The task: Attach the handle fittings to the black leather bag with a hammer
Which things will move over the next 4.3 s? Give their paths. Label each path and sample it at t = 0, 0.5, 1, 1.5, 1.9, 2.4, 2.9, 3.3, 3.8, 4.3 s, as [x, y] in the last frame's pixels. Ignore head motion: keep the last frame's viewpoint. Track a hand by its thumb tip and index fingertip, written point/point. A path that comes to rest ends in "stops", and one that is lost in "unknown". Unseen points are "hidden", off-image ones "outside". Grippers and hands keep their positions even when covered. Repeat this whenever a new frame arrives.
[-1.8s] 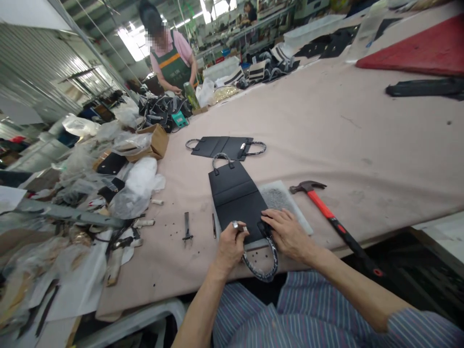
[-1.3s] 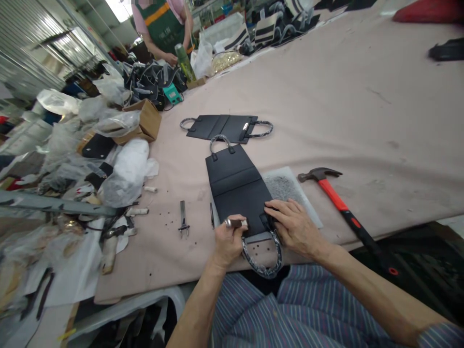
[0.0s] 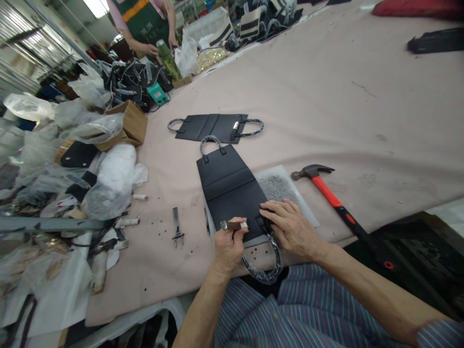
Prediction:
red and black claw hammer: [337, 205] [337, 205] [331, 204] [326, 224] [339, 210] [346, 202] [351, 202] stops
narrow metal pronged punch: [234, 225] [239, 221] [241, 224] [241, 221] [243, 221] [242, 222] [233, 219] [195, 206] [181, 217] [182, 223]
left hand: [242, 227]/[245, 222] [245, 225]/[249, 222] [246, 227]/[250, 224] [246, 227]/[250, 225] [246, 227]/[250, 224] [247, 227]/[250, 225] [243, 224]/[247, 222] [206, 209]/[211, 208] [196, 225]/[195, 224] [204, 223]/[202, 223]
right hand: [273, 224]/[259, 213] [275, 225]/[260, 215] [331, 211]/[336, 215] [327, 245]/[339, 244] unknown

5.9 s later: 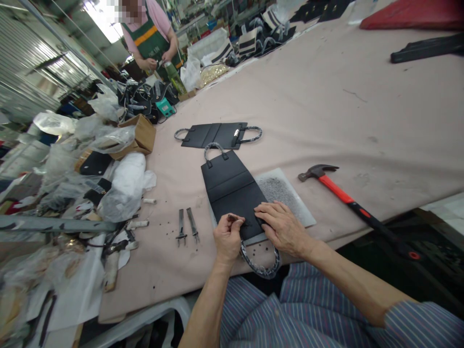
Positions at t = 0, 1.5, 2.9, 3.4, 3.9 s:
red and black claw hammer: [347, 200] [302, 193] hidden hidden [336, 196]
thin dark metal punch: [235, 219] [245, 221] hidden hidden [181, 219]
left hand: [239, 219]/[240, 220] [245, 224]/[250, 225] unknown
right hand: [265, 224]/[254, 217] [290, 214]/[299, 221] unknown

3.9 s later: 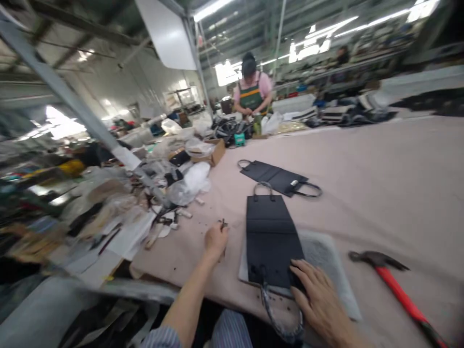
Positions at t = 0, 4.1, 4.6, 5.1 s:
black leather bag panel with metal clasp: [275, 178] [275, 178] [282, 176] [278, 238]
left hand: [228, 227]/[226, 228] [324, 209]/[319, 193] [312, 198]/[313, 198] [284, 332]/[287, 330]
right hand: [299, 290]/[292, 273] [303, 264]/[303, 254] [305, 261]/[312, 248] [325, 264]/[325, 252]

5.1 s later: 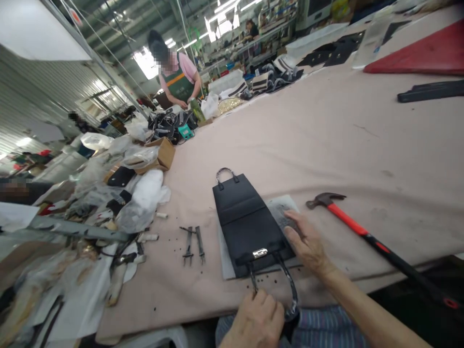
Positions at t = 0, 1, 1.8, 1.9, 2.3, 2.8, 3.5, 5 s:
wide two-pronged metal punch: [188, 246] [188, 246] [179, 264] [177, 267] [181, 266] [200, 271] [215, 266] [218, 273]
left hand: [277, 313]/[278, 309] [229, 286]/[233, 278] unknown
right hand: [287, 228]/[284, 216] [270, 254]/[265, 235] [268, 251]/[265, 234] stops

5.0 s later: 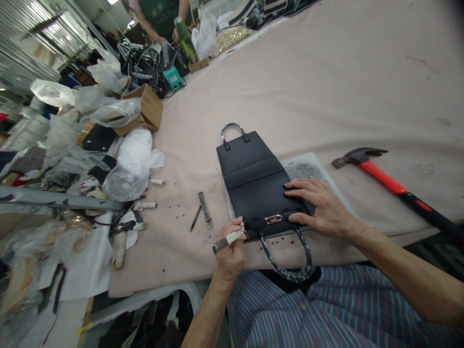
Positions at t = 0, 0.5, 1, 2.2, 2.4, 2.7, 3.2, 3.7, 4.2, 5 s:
red and black claw hammer: [399, 190] [399, 190] [399, 190] [394, 201] [390, 202] [446, 179] [431, 249] hidden [325, 251] [387, 185]
wide two-pronged metal punch: [229, 239] [234, 235] [243, 233] [239, 232] [234, 228] [243, 233] [246, 232] [244, 229] stops
left hand: [240, 234]/[241, 230] [244, 232]/[247, 229] [248, 229]/[251, 228] [248, 231]/[251, 228] [246, 230]/[249, 228] [248, 231]/[252, 229] [248, 231]/[253, 230] [248, 230]/[252, 229] [248, 229]/[252, 226] [245, 228]/[251, 223]
right hand: [288, 214]/[285, 195] [288, 214]/[285, 195] [288, 214]/[284, 196] [383, 202]/[390, 214] [370, 201]/[382, 216] [431, 202]/[407, 207] unknown

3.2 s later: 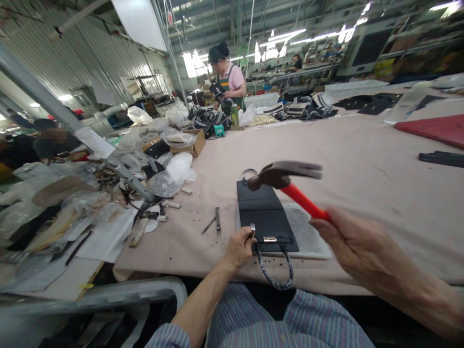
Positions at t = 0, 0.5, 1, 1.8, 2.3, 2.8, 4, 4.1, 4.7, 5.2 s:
red and black claw hammer: [317, 212] [360, 192] [294, 228] [355, 241] stops
wide two-pronged metal punch: [253, 231] [252, 231] [251, 231] [248, 232] [252, 238] [254, 221] [269, 230] stops
left hand: [252, 240]/[256, 239] [251, 240]/[255, 239] [251, 239]/[255, 237] [250, 237]/[255, 234] [253, 236]/[254, 234] [266, 226]/[265, 224] [280, 234]/[279, 231] [279, 234]/[279, 231] stops
right hand: [312, 226]/[322, 237] [329, 216]/[331, 226] [309, 228]/[311, 236] [293, 240]/[285, 226] [295, 247]/[281, 229] [296, 247]/[286, 225] [295, 245]/[292, 234] stops

